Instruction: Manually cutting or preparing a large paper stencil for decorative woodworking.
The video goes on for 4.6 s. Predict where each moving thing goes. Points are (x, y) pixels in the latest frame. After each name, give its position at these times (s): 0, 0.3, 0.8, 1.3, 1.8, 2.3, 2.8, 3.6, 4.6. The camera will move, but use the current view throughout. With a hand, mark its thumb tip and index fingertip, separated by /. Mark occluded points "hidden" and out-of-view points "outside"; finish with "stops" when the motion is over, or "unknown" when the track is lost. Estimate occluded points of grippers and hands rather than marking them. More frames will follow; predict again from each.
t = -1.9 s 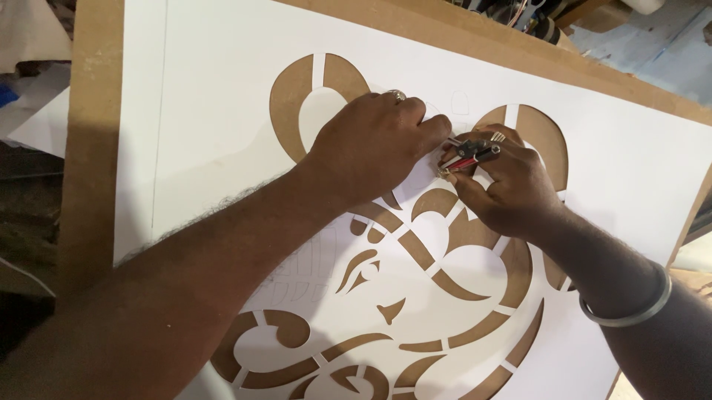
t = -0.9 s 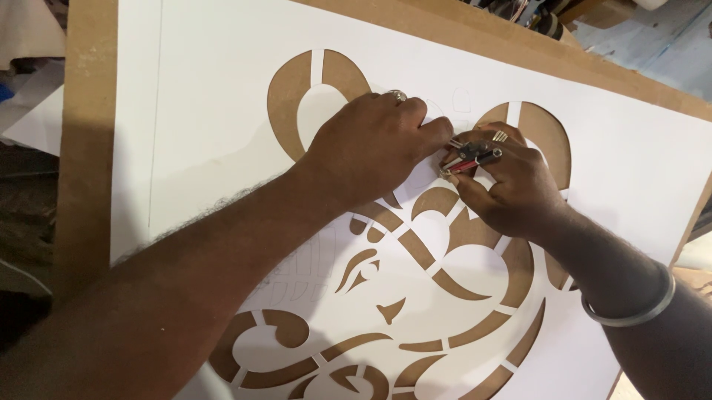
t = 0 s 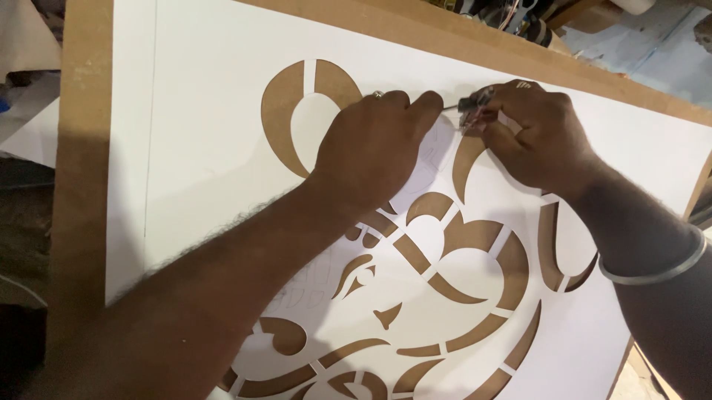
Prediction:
drawing compass with red pencil: (469, 109) (468, 103) (470, 103) (472, 121) (472, 123) (472, 111) (473, 105) (469, 105) (471, 97)
right hand: (492, 126)/(475, 114) (484, 121)/(470, 106) (485, 115)/(471, 98) (477, 140)/(469, 134) (473, 145)/(473, 137) (482, 124)/(478, 99) (474, 117)/(473, 94) (481, 116)/(475, 101) (483, 105)/(475, 91)

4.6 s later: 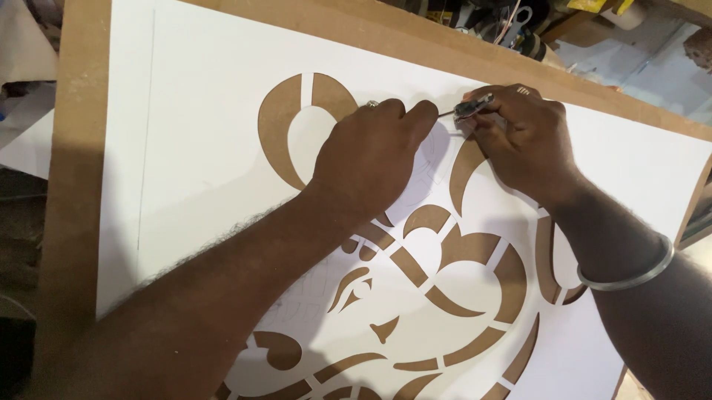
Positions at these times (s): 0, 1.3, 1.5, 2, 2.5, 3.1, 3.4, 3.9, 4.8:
drawing compass with red pencil: (465, 111) (464, 146) (460, 157) (457, 168) (457, 171) (458, 172) (458, 172) (467, 141) (468, 135)
left hand: (404, 137)/(419, 116) (398, 146)/(419, 126) (401, 152)/(419, 134) (395, 180)/(420, 142) (398, 179)/(424, 144) (397, 179)/(423, 146) (396, 181)/(423, 145) (400, 153)/(415, 133) (403, 150)/(416, 130)
right hand: (477, 118)/(469, 105) (461, 176)/(459, 155) (452, 184)/(451, 165) (448, 189)/(443, 169) (448, 192)/(441, 170) (447, 191)/(441, 174) (448, 193)/(441, 173) (469, 160)/(468, 144) (470, 150)/(470, 132)

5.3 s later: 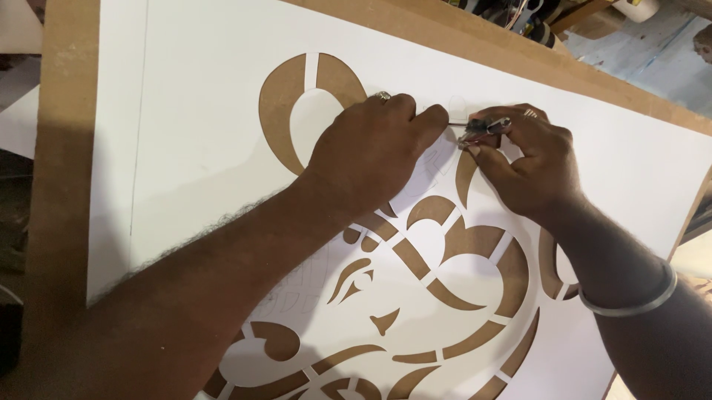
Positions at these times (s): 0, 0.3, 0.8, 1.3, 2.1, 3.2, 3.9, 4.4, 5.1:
drawing compass with red pencil: (476, 130) (475, 134) (472, 140) (469, 148) (466, 161) (464, 165) (471, 139) (469, 107) (470, 103)
left hand: (410, 141)/(428, 118) (411, 139)/(429, 117) (409, 142)/(434, 122) (406, 145)/(432, 126) (404, 148)/(425, 134) (401, 150)/(420, 137) (402, 142)/(421, 126) (402, 134)/(411, 119) (403, 135)/(408, 121)
right hand: (478, 149)/(477, 136) (469, 162)/(469, 148) (459, 168)/(457, 148) (455, 178)/(452, 154) (451, 187)/(446, 171) (449, 189)/(443, 174) (472, 161)/(472, 146) (480, 123)/(470, 111) (484, 116)/(466, 96)

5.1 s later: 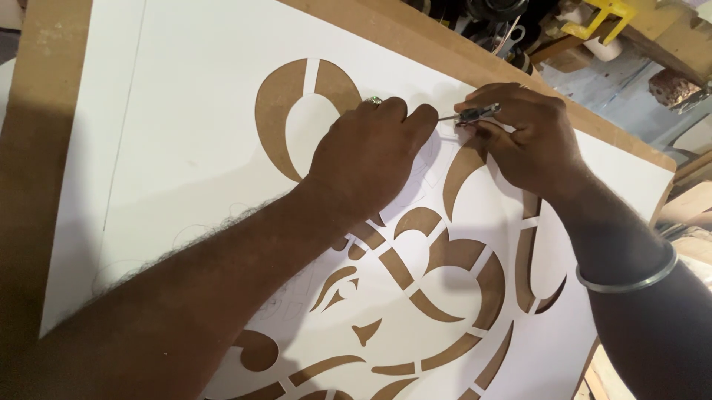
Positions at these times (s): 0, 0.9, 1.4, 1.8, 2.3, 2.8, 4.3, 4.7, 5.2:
drawing compass with red pencil: (469, 117) (473, 127) (473, 134) (474, 136) (474, 137) (472, 137) (455, 169) (452, 171) (451, 174)
left hand: (404, 140)/(410, 127) (405, 141)/(416, 126) (405, 144)/(416, 129) (405, 146)/(417, 128) (403, 144)/(416, 127) (403, 146)/(415, 129) (398, 153)/(417, 139) stops
right hand: (479, 130)/(464, 109) (470, 147)/(470, 132) (465, 162)/(470, 148) (467, 161)/(470, 149) (464, 162)/(470, 153) (466, 160)/(469, 150) (436, 196)/(439, 173) (431, 196)/(435, 175) (431, 198)/(433, 174)

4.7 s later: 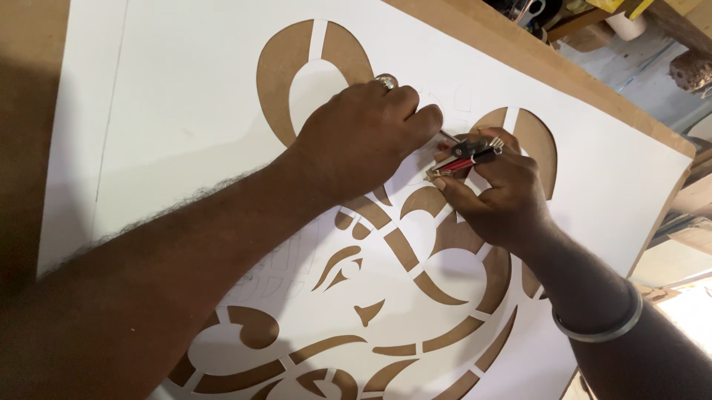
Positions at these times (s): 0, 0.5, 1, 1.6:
left hand: (405, 134)/(424, 119) (402, 134)/(422, 121) (401, 152)/(424, 123) (400, 157)/(422, 123)
right hand: (438, 180)/(444, 158) (438, 182)/(441, 157) (433, 190)/(431, 169) (433, 189)/(431, 170)

